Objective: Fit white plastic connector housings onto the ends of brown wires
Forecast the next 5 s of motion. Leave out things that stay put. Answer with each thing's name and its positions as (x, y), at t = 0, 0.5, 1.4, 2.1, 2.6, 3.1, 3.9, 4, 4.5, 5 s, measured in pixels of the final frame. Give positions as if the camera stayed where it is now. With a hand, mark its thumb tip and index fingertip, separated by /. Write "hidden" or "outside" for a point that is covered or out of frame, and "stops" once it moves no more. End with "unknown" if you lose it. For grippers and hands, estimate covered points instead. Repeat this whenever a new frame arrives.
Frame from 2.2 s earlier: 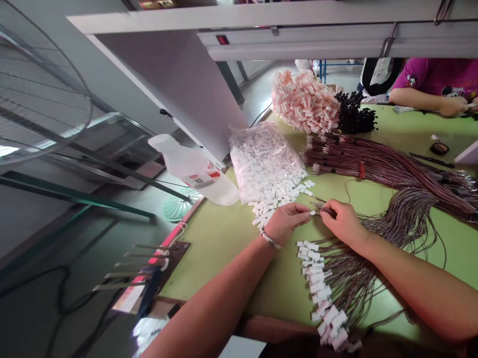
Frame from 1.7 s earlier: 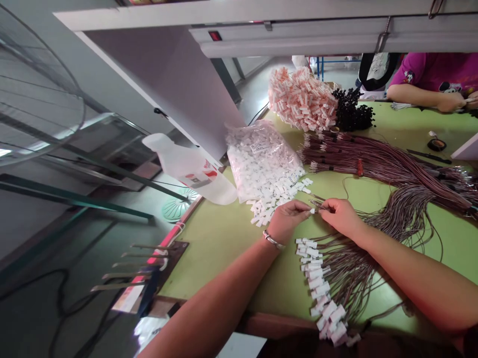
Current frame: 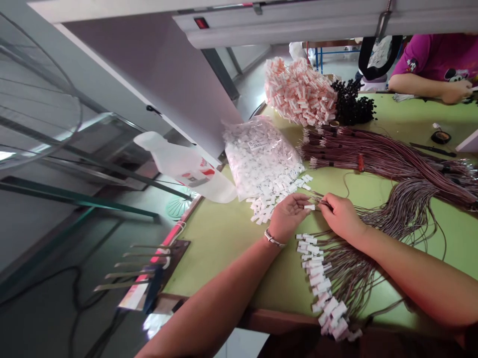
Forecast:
white plastic connector housing: (310, 207) (309, 206) (311, 213) (313, 212) (312, 211) (312, 211) (307, 218) (308, 232) stops
left hand: (313, 211)/(308, 201) (312, 211)/(310, 200) (317, 216)/(314, 216) (316, 214)/(315, 214) (318, 213)/(315, 210) (316, 214)/(315, 212) (311, 222)/(312, 220) (312, 238)/(315, 237) (282, 202)/(289, 202) (293, 200)/(294, 201)

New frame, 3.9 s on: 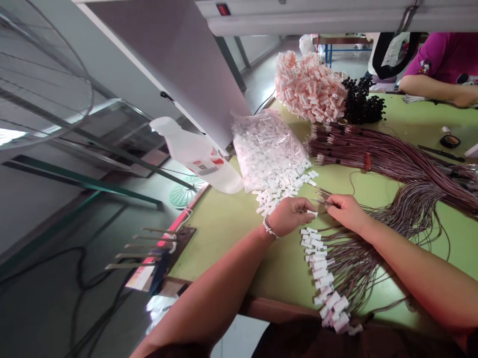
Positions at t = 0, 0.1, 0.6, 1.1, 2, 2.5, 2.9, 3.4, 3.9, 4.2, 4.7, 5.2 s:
white plastic connector housing: (312, 213) (312, 227) (310, 228) (310, 228) (310, 228) (310, 228) (310, 228) (310, 228) (310, 228) (310, 228) hidden hidden
white plastic connector housing: hidden hidden hidden (296, 192) (303, 207) (308, 204) (312, 203) (315, 205) (318, 204) (315, 206) (316, 225) (316, 231)
left hand: (316, 217)/(317, 215) (316, 233)/(320, 232) (288, 196)/(295, 197) (300, 194)/(300, 195) (310, 194)/(313, 201) (312, 200)/(310, 201) (312, 205)/(311, 197) (319, 208)/(320, 199) (320, 208)/(320, 202) (320, 207)/(317, 204) (325, 231)/(327, 227) (296, 204)/(300, 204)
right hand: (326, 208)/(329, 214) (326, 201)/(327, 208) (325, 203)/(324, 202) (328, 205)/(328, 206) (329, 206)/(328, 209) (328, 208)/(327, 210) (328, 207)/(326, 210) (328, 210)/(328, 213) (327, 206)/(330, 212) (325, 208)/(322, 213) (326, 199)/(326, 205) (327, 204)/(327, 206)

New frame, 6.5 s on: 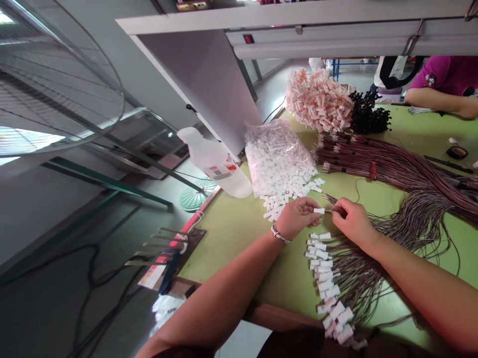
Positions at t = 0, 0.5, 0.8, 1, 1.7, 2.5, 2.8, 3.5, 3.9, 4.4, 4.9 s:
white plastic connector housing: (319, 211) (322, 214) (320, 214) (322, 215) (322, 217) (321, 215) (320, 214) (323, 218) (322, 222) (316, 224) (316, 224)
left hand: (325, 216)/(318, 210) (328, 218)/(319, 214) (328, 218)/(318, 214) (330, 220)/(319, 216) (328, 218)/(319, 216) (327, 218)/(319, 215) (326, 218)/(318, 213) (326, 218)/(320, 218) (327, 226)/(321, 226) (297, 204)/(303, 202) (320, 209)/(317, 209)
right hand: (336, 213)/(335, 215) (331, 216)/(330, 219) (331, 216)/(330, 221) (331, 216)/(329, 222) (333, 218)/(331, 222) (333, 218)/(331, 222) (334, 217)/(333, 221) (331, 220)/(329, 223) (331, 217)/(330, 221) (331, 210)/(327, 212) (335, 215)/(332, 219)

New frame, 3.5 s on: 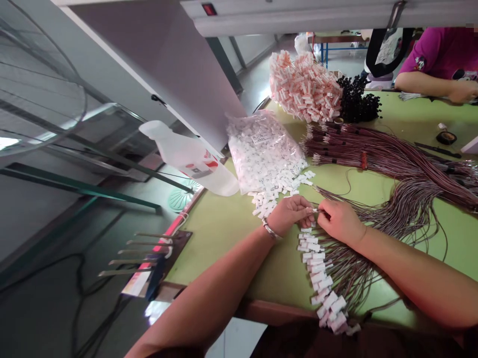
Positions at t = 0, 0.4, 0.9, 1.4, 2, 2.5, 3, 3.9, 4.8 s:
white plastic connector housing: hidden hidden hidden (308, 203) (310, 204) (307, 203) (311, 208) (313, 210) (307, 222)
left hand: (317, 211)/(311, 211) (318, 219)/(312, 219) (288, 198)/(294, 196) (309, 202)/(307, 202) (314, 207)/(311, 203) (311, 205)/(311, 201) (318, 212)/(313, 208) (321, 212)/(316, 210) (303, 191)/(307, 192)
right hand: (323, 213)/(321, 216) (322, 209)/(321, 213) (322, 203)/(319, 204) (326, 208)/(323, 211) (326, 205)/(324, 208) (327, 206)/(325, 210) (322, 210)/(320, 214) (323, 211)/(320, 214) (322, 203)/(322, 205)

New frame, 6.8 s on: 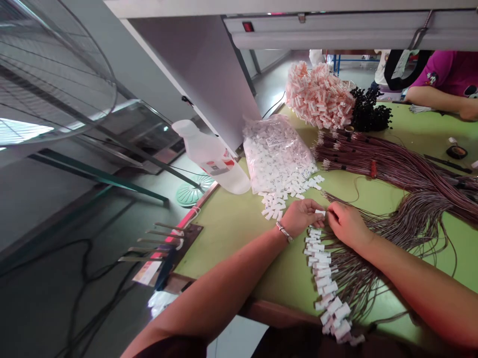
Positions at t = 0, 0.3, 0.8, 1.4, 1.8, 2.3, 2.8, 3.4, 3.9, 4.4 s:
white plastic connector housing: (320, 212) (320, 212) (319, 211) (320, 211) (320, 235) (317, 222) stops
left hand: (329, 217)/(323, 212) (328, 213)/(322, 210) (328, 214)/(321, 211) (325, 214)/(322, 211) (319, 230)/(319, 234) (301, 198)/(306, 197) (310, 198)/(319, 193) (314, 196)/(313, 198) (311, 201)/(313, 196) (311, 204)/(315, 198)
right hand: (330, 213)/(328, 216) (329, 212)/(328, 216) (329, 212)/(328, 217) (328, 215)/(328, 218) (333, 203)/(337, 204) (332, 202)/(333, 197) (337, 199)/(337, 201) (333, 206)/(335, 209) stops

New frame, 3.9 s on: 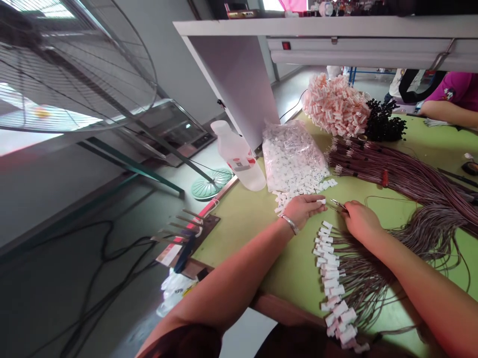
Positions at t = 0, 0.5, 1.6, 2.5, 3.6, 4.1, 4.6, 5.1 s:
white plastic connector housing: (321, 201) (321, 204) (323, 204) (328, 210) (330, 211) (334, 214) (339, 246) (333, 218)
left hand: (322, 204)/(324, 199) (322, 207)/(325, 201) (331, 206)/(330, 207) (331, 206)/(328, 207) (333, 213)/(330, 209) (340, 214)/(333, 213) (340, 244)/(340, 246) (311, 200)/(315, 198)

